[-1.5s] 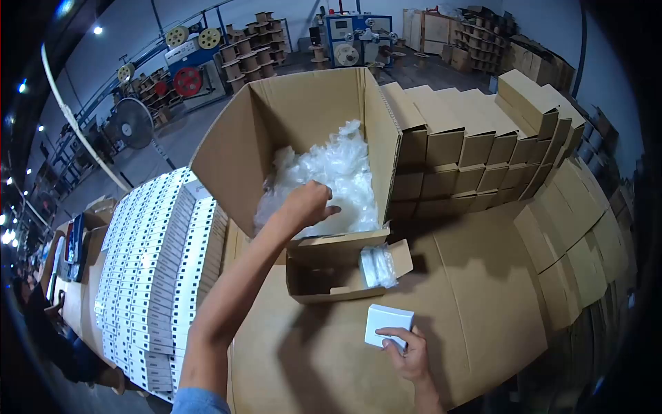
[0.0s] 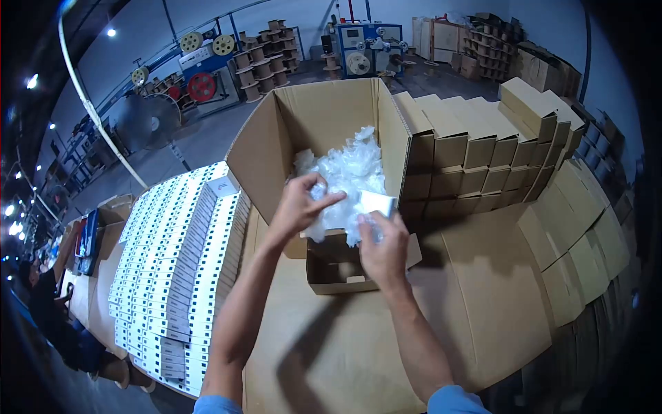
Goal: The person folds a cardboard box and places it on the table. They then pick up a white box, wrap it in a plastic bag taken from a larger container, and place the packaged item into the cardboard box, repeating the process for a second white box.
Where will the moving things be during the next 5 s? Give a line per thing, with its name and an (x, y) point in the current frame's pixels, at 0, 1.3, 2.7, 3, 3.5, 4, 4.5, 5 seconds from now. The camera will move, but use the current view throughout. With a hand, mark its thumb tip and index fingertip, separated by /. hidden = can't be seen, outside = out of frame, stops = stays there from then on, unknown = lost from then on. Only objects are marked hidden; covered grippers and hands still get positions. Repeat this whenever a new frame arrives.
small white box with logo: (375, 206) (376, 331) (373, 355) (371, 356) (367, 361) (366, 363) (375, 360) (407, 337)
clear plastic bag: (329, 212) (357, 359) (350, 358) (352, 365) (350, 367) (342, 373) (349, 359) (355, 372)
left hand: (341, 197)/(323, 197) (339, 333)/(340, 335) (346, 354)/(340, 342) (342, 362)/(342, 356) (340, 362)/(334, 356) (340, 359)/(331, 347) (340, 369)/(316, 329) (351, 379)/(350, 372)
right hand: (360, 219)/(368, 216) (364, 346)/(373, 341) (361, 363)/(366, 363) (365, 367)/(370, 365) (361, 372)/(366, 370) (359, 376)/(364, 372) (365, 370)/(373, 368) (413, 352)/(430, 324)

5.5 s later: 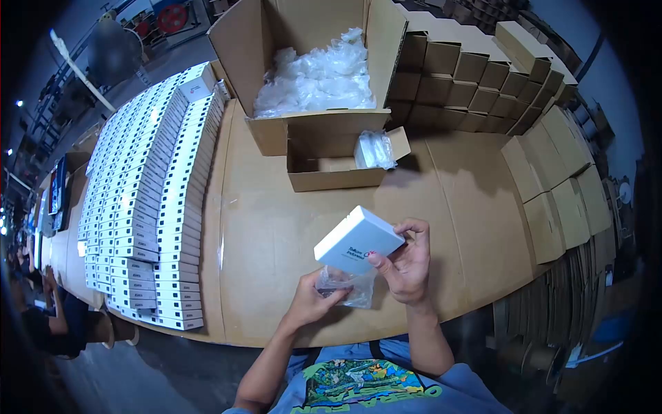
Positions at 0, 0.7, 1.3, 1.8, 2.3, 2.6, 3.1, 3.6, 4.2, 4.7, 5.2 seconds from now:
small white box with logo: (358, 243) (362, 253) (348, 254) (331, 250) (333, 264) (336, 258) (338, 261) (334, 253) (344, 264) (349, 227) (362, 143)
clear plastic bag: (348, 286) (353, 292) (341, 288) (332, 278) (333, 264) (336, 258) (336, 259) (333, 253) (341, 263) (347, 226) (361, 141)
left hand: (347, 289)/(347, 281) (348, 288)/(350, 280) (325, 267)/(333, 258) (301, 251)/(308, 244) (298, 252)/(301, 252) (295, 251)/(298, 251) (322, 261)/(326, 250) (312, 247)/(318, 250) (310, 253)/(309, 237) (304, 233)/(304, 214) (197, 107)/(191, 100)
right hand: (370, 257)/(394, 227) (373, 246)/(382, 224) (359, 241)/(366, 233) (359, 266)/(358, 250) (365, 266)/(367, 261) (350, 267)/(356, 239) (347, 269)/(346, 253) (364, 261)/(365, 250) (358, 275)/(355, 256) (368, 238)/(373, 225) (363, 165)/(370, 152)

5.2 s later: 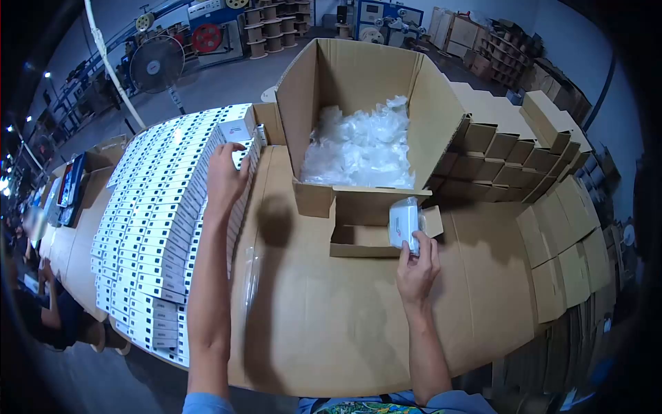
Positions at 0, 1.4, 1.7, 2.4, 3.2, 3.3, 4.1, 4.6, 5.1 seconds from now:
small white box with logo: (241, 157) (291, 257) (382, 291) (446, 273) (399, 314) (398, 315) (387, 329) (431, 309) (398, 325)
clear plastic bag: hidden hidden hidden (380, 161) (370, 328) (368, 331) (366, 327) (368, 339) (373, 347)
left hand: (245, 158)/(239, 149) (283, 278)/(262, 261) (339, 273)/(335, 273) (360, 160)/(356, 159) (358, 329)/(359, 314) (367, 334)/(368, 325) (340, 318)/(341, 321) (368, 346)/(358, 330) (374, 350)/(367, 335)
right hand: (405, 245)/(413, 234) (370, 287)/(396, 248) (388, 291)/(399, 263) (437, 295)/(437, 285) (384, 331)/(390, 329) (382, 333)/(389, 332) (370, 341)/(374, 334) (435, 323)/(449, 297) (406, 332)/(417, 304)

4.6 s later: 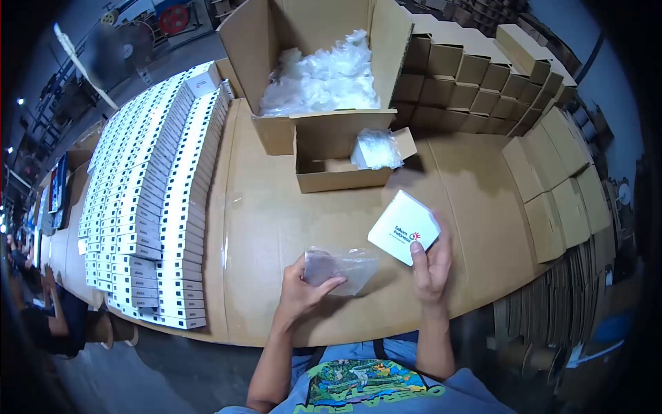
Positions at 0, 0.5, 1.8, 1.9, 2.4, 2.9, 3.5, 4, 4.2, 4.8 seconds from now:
small white box with logo: (404, 228) (366, 246) (333, 245) (333, 246) (335, 265) (340, 257) (342, 257) (346, 265) (351, 264) (374, 184)
clear plastic bag: (341, 271) (347, 279) (334, 276) (332, 276) (334, 265) (337, 256) (341, 256) (341, 264) (345, 264) (372, 180)
left hand: (343, 279)/(329, 261) (350, 284)/(340, 267) (316, 254)/(324, 249) (306, 252)/(321, 249) (301, 259)/(312, 226) (329, 262)/(325, 237) (318, 248)/(328, 248) (309, 252)/(317, 238) (339, 275)/(326, 235) (283, 213)/(282, 196)
right hand: (412, 244)/(424, 213) (377, 255)/(385, 219) (359, 259)/(361, 251) (359, 259)/(360, 253) (366, 268)/(369, 259) (355, 263)/(351, 249) (361, 270)/(356, 260) (359, 275)/(357, 255) (364, 273)/(360, 254) (389, 202)/(395, 191)

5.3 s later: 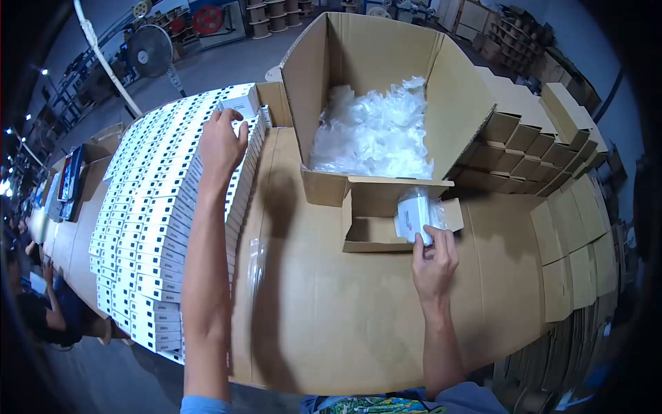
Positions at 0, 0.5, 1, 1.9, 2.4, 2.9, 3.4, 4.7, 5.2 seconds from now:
small white box with logo: hidden hidden (241, 93) (330, 268) (446, 278) (454, 280) (471, 281) (413, 332) (409, 325)
clear plastic bag: hidden hidden hidden hidden hidden (355, 100) (399, 204) (384, 324) (391, 332)
left hand: (244, 124)/(238, 118) (220, 107)/(222, 97) (241, 108)/(243, 91) (318, 286)/(299, 273) (365, 142)/(361, 136) (339, 87)/(335, 81) (394, 164)/(390, 171) (372, 331)/(356, 317) (409, 342)/(396, 320)
right hand: (421, 238)/(426, 230) (410, 233)/(414, 231) (407, 248)/(418, 224) (373, 313)/(394, 271) (442, 295)/(440, 287) (449, 296)/(448, 286) (451, 310)/(462, 284) (395, 346)/(401, 339) (393, 346)/(401, 337)

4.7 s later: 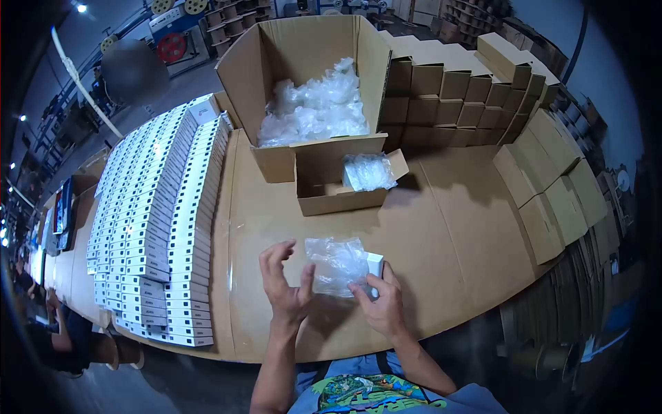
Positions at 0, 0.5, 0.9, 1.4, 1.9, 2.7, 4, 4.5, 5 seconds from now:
small white box with logo: (368, 271) (363, 266) (369, 271) (371, 268) (395, 235) (371, 267) (341, 271) stops
clear plastic bag: (336, 266) (342, 270) (339, 279) (335, 265) (352, 295) (355, 302) (338, 269) stops
left hand: (313, 260)/(296, 248) (357, 274)/(339, 252) (333, 253)/(331, 235) (343, 282)/(328, 262) (350, 303)/(346, 293) (352, 297)/(351, 289) (301, 264)/(321, 255) (334, 281)/(331, 265) (320, 267)/(324, 269)
right hand: (352, 287)/(358, 281) (353, 289)/(358, 279) (359, 287)/(366, 283) (358, 284)/(363, 278) (405, 256)/(437, 226) (385, 263)/(395, 244) (356, 276)/(360, 256) (351, 284)/(348, 269) (368, 273)/(368, 272)

